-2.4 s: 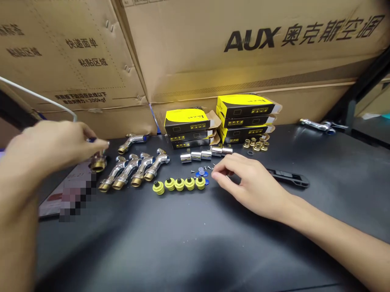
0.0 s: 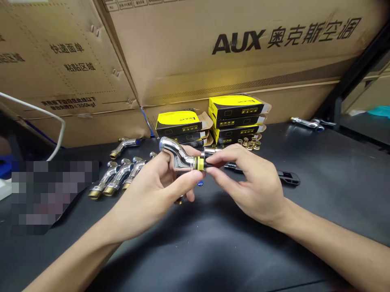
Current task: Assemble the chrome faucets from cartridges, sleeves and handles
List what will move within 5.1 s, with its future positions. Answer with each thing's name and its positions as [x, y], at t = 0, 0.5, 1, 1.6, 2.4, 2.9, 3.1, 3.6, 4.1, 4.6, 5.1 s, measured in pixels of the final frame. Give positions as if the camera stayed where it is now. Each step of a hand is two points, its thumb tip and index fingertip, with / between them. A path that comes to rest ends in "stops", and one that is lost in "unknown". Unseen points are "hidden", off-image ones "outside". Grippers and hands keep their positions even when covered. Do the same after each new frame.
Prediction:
chrome faucet body: [177, 157] [180, 164] [156, 151] [154, 154] [160, 157] [178, 172] [172, 165] [176, 191] [181, 186] [169, 169] [175, 179]
yellow valve cartridge: [200, 164] [201, 169] [178, 150] [172, 151] [180, 165] [192, 172] hidden hidden hidden [192, 171] [196, 178]
chrome lever handle: hidden hidden [218, 152] [220, 151] [210, 156] [206, 166] [208, 165] [205, 183] [206, 171] [207, 171] [209, 177]
left hand: [204, 171]/[200, 160] [206, 176]/[199, 164] [188, 157]/[180, 147] [181, 151]/[176, 147] [184, 149]/[185, 153] [192, 157]/[197, 174] [195, 166]/[197, 174] [215, 197]/[196, 178] [198, 184]/[199, 172] [180, 169]/[190, 164] [211, 189]/[192, 169]
right hand: [209, 169]/[209, 166] [207, 173]/[208, 171] [218, 152]/[217, 154] [221, 152]/[221, 148] [210, 172]/[204, 161] [210, 181]/[197, 186] [207, 183]/[198, 181] [205, 193]/[192, 172] [207, 167]/[203, 148] [207, 186]/[207, 173] [207, 188]/[212, 177]

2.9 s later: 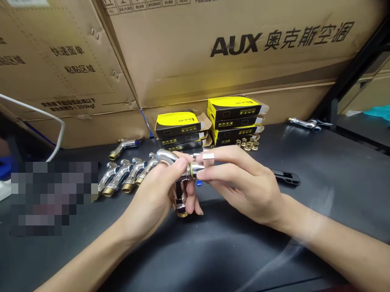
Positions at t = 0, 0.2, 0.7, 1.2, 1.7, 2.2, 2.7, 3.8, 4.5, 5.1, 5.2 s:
chrome faucet body: [177, 171] [172, 165] [175, 190] [180, 185] [169, 169] [175, 178] [177, 177] [151, 145] [140, 160] [144, 161] [146, 160]
chrome lever handle: [205, 165] [207, 165] [203, 182] [205, 170] [206, 170] [208, 176] [209, 175] [173, 138] [148, 130] [149, 131] [144, 128]
screwdriver with clear purple handle: [230, 190] [230, 190] [230, 190] [230, 190] [230, 190] [230, 190] [230, 190] [230, 190] [228, 161] [225, 150] [223, 150]
left hand: [192, 157]/[196, 174] [194, 165]/[196, 173] [214, 195]/[195, 177] [197, 183]/[199, 172] [180, 168]/[189, 164] [210, 188]/[191, 169] [213, 190]/[197, 173] [170, 143]/[159, 142] [151, 132]/[147, 135] [152, 132]/[148, 133] [150, 130]/[148, 133]
right hand: [209, 180]/[197, 185] [206, 182]/[197, 181] [204, 192]/[192, 172] [206, 167]/[202, 149] [206, 185]/[206, 172] [206, 187]/[210, 176] [205, 187]/[209, 175] [226, 167]/[235, 173] [227, 164]/[234, 165] [219, 152]/[223, 152] [217, 154]/[221, 154]

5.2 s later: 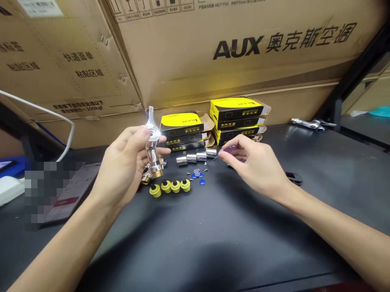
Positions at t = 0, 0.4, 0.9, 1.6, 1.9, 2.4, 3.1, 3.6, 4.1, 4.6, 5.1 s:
chrome faucet body: [153, 159] [158, 156] [170, 157] [181, 161] stops
chrome lever handle: [152, 129] [151, 126] [166, 131] [180, 142] [180, 141] [177, 141] stops
screwdriver with clear purple handle: [226, 150] [227, 151] [227, 150] hidden hidden hidden [211, 154] [211, 152] [212, 155] stops
left hand: [156, 131]/[155, 134] [155, 129]/[155, 132] [169, 137]/[166, 135] [186, 152]/[181, 142] [187, 151]/[180, 143] [185, 149]/[180, 143] [187, 150]/[181, 143] [185, 150]/[180, 142] stops
right hand: [220, 154]/[223, 154] [220, 154]/[223, 154] [220, 154]/[224, 153] [230, 143]/[239, 142] [219, 154]/[231, 150] [217, 160]/[229, 156] [213, 165]/[228, 160] [220, 155]/[230, 153] [216, 165]/[230, 158] [218, 161]/[230, 158] [219, 163]/[233, 161]

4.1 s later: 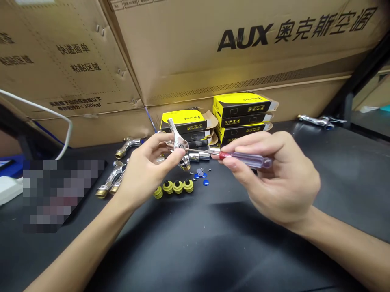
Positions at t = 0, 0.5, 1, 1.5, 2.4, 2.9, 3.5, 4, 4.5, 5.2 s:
chrome faucet body: [183, 161] [183, 159] [183, 161] [173, 147] [162, 143] [163, 144] [163, 143] [169, 145] [165, 149] [163, 147]
chrome lever handle: [179, 139] [180, 140] [179, 138] [180, 140] [179, 141] [182, 141] [186, 143] [193, 156] [191, 154] [190, 158]
screwdriver with clear purple handle: [230, 157] [232, 157] [232, 159] [231, 157] [219, 163] [220, 164] [215, 159] [214, 167] [218, 164] [220, 163]
left hand: [187, 151]/[182, 140] [187, 153]/[182, 142] [187, 151]/[180, 139] [187, 153]/[180, 139] [184, 158]/[178, 139] [189, 159]/[181, 138] [190, 160]/[179, 138] [191, 161]/[192, 148] [195, 165]/[194, 152] [196, 165]/[195, 154]
right hand: [224, 165]/[240, 158] [226, 161]/[240, 158] [227, 164]/[244, 162] [224, 165]/[238, 160] [216, 159]/[226, 180] [215, 165]/[224, 176] [219, 160]/[220, 166] [212, 164]/[230, 192] [215, 164]/[227, 175] [215, 164]/[228, 174]

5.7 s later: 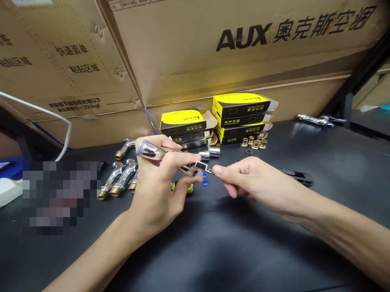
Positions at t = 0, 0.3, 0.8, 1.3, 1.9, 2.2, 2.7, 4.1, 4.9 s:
chrome faucet body: [157, 153] [155, 147] [164, 159] [164, 151] [169, 151] [142, 140] hidden [144, 151] [146, 152]
chrome lever handle: [196, 167] [190, 155] [202, 174] [196, 157] [203, 163] [160, 145] hidden [115, 137] [125, 140]
screwdriver with clear purple handle: [214, 173] [224, 168] [217, 174] [216, 166] [216, 169] [224, 162] [245, 175] stops
left hand: [192, 168]/[198, 160] [192, 163]/[193, 155] [191, 170]/[202, 166] [194, 166]/[196, 157] [193, 168]/[200, 155] [167, 155]/[145, 128] unknown
right hand: [210, 171]/[234, 199] [210, 168]/[224, 180] [211, 172]/[232, 202] [212, 166]/[226, 180] [211, 167]/[222, 187] [232, 164]/[233, 170] [257, 139]/[258, 143] [259, 142]/[254, 142] [254, 129]/[250, 129]

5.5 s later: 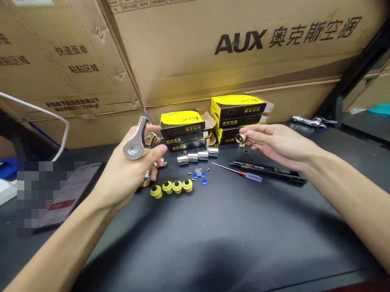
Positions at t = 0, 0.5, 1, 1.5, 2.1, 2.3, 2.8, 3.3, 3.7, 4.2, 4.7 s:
chrome faucet body: [148, 150] [177, 161] [189, 169] [189, 172] [185, 171] [184, 170] [189, 171] [192, 179] [196, 179] [194, 176] [198, 181]
chrome lever handle: [136, 143] [152, 163] [159, 175] [159, 182] [165, 182] [162, 181] [165, 186] [170, 196] [175, 199] [173, 197] [177, 204]
brass hose connector: [241, 139] [206, 159] [213, 162] [213, 165] [213, 166] [209, 163] [213, 165] [213, 170] [217, 172] [213, 169] [217, 173]
left hand: [170, 148]/[161, 131] [190, 171]/[188, 156] [196, 182]/[198, 162] [195, 185]/[202, 162] [197, 180]/[201, 159] [196, 178]/[199, 157] [194, 185]/[205, 162] [193, 191]/[210, 169] [199, 192]/[214, 172] [196, 189]/[206, 171] [197, 193]/[212, 173]
right hand: [242, 134]/[239, 133] [213, 162]/[211, 155] [217, 167]/[214, 159] [217, 165]/[214, 163] [216, 156]/[212, 163] [215, 166]/[210, 160] [217, 169]/[212, 161] [216, 165]/[210, 169] [213, 162]/[215, 176] [214, 165]/[209, 173] [213, 162]/[221, 184]

